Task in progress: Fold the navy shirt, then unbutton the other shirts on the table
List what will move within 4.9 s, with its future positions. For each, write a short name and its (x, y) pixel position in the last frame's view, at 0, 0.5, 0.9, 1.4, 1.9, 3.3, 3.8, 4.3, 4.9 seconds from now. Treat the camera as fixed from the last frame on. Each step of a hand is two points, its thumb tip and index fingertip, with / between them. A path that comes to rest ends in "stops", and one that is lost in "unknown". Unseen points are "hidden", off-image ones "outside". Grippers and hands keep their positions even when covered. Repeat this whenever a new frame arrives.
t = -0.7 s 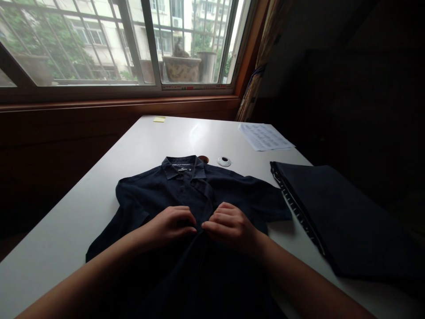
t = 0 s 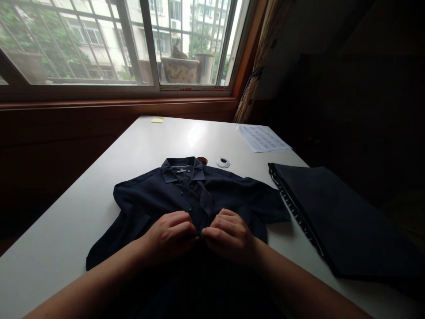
left hand: (196, 236)/(194, 237) (194, 236)/(193, 238) (194, 236)/(193, 237) (192, 236)/(192, 239) (191, 236)/(192, 239) (193, 234)/(200, 231) (193, 232)/(198, 234) (191, 236)/(199, 233) (191, 230)/(196, 231)

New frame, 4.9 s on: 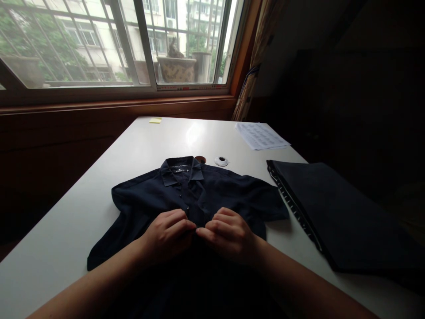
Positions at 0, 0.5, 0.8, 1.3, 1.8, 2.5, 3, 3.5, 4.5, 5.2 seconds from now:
left hand: (190, 229)/(195, 229) (188, 223)/(191, 224) (188, 224)/(192, 223) (176, 200)/(180, 197) (178, 204)/(182, 203) (179, 206)/(183, 204) (178, 207)/(183, 205) (178, 207)/(183, 205) (191, 229)/(198, 221) (194, 234)/(194, 233)
right hand: (205, 236)/(199, 235) (209, 233)/(205, 234) (215, 226)/(210, 226) (224, 200)/(220, 199) (199, 254)/(186, 252) (203, 260)/(186, 252) (202, 249)/(199, 252) (204, 246)/(197, 240) (204, 231)/(203, 231) (208, 233)/(204, 234)

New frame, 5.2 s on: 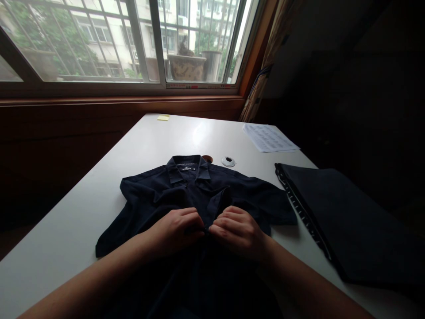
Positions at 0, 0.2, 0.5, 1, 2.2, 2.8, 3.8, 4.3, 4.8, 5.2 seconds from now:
left hand: (201, 233)/(201, 232) (200, 232)/(200, 233) (200, 232)/(201, 234) (201, 232)/(201, 237) (199, 232)/(200, 232) (200, 232)/(200, 232) (186, 197)/(184, 200) (187, 201)/(188, 200) (198, 260)/(204, 261) (201, 241)/(193, 250)
right hand: (215, 233)/(211, 234) (215, 234)/(212, 234) (215, 234)/(212, 234) (215, 233)/(213, 233) (220, 226)/(216, 226) (215, 231)/(209, 228) (234, 197)/(228, 192) (211, 226)/(202, 221) (209, 227)/(204, 226) (216, 227)/(209, 226)

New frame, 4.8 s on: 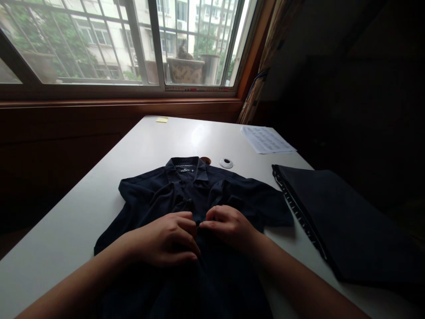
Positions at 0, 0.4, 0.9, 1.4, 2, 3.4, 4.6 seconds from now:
left hand: (195, 260)/(201, 260) (198, 241)/(191, 250) (201, 231)/(201, 229) (199, 225)/(197, 227) (202, 226)/(199, 230) (198, 230)/(201, 232) (197, 229)/(197, 233)
right hand: (207, 227)/(201, 226) (213, 227)/(206, 226) (216, 227)/(208, 228) (216, 230)/(210, 232) (207, 228)/(202, 225) (209, 230)/(206, 231) (219, 223)/(213, 224)

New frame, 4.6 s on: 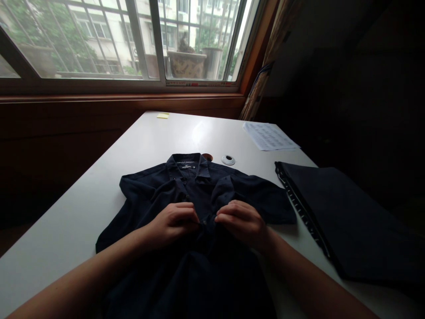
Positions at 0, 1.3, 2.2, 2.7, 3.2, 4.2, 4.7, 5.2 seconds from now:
left hand: (199, 226)/(199, 230) (184, 196)/(186, 182) (172, 234)/(179, 238) (159, 211)/(156, 224) (202, 227)/(200, 224) (204, 227)/(204, 229) (205, 227)/(203, 225) (205, 228)/(203, 231)
right hand: (222, 220)/(216, 222) (223, 209)/(222, 206) (212, 219)/(202, 206) (218, 217)/(212, 216) (225, 216)/(218, 215) (222, 225)/(218, 225) (219, 224)/(207, 220) (215, 229)/(210, 227)

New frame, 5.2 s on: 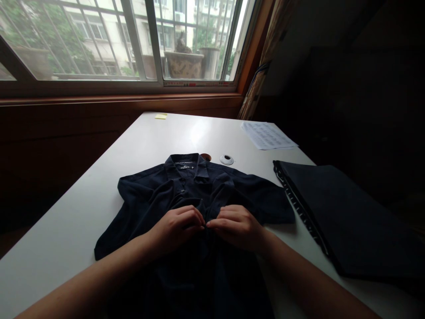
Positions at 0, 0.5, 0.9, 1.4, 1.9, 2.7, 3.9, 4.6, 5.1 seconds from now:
left hand: (203, 228)/(202, 231) (199, 232)/(204, 235) (200, 235)/(202, 237) (195, 236)/(195, 243) (189, 224)/(186, 233) (190, 225)/(189, 225) (208, 294)/(224, 296) (203, 243)/(218, 239) (192, 214)/(205, 199)
right hand: (214, 229)/(209, 227) (214, 233)/(210, 233) (215, 234)/(211, 234) (213, 231)/(209, 232) (211, 236)/(206, 237) (224, 219)/(220, 218) (209, 228)/(201, 230) (221, 204)/(215, 185) (222, 208)/(217, 206)

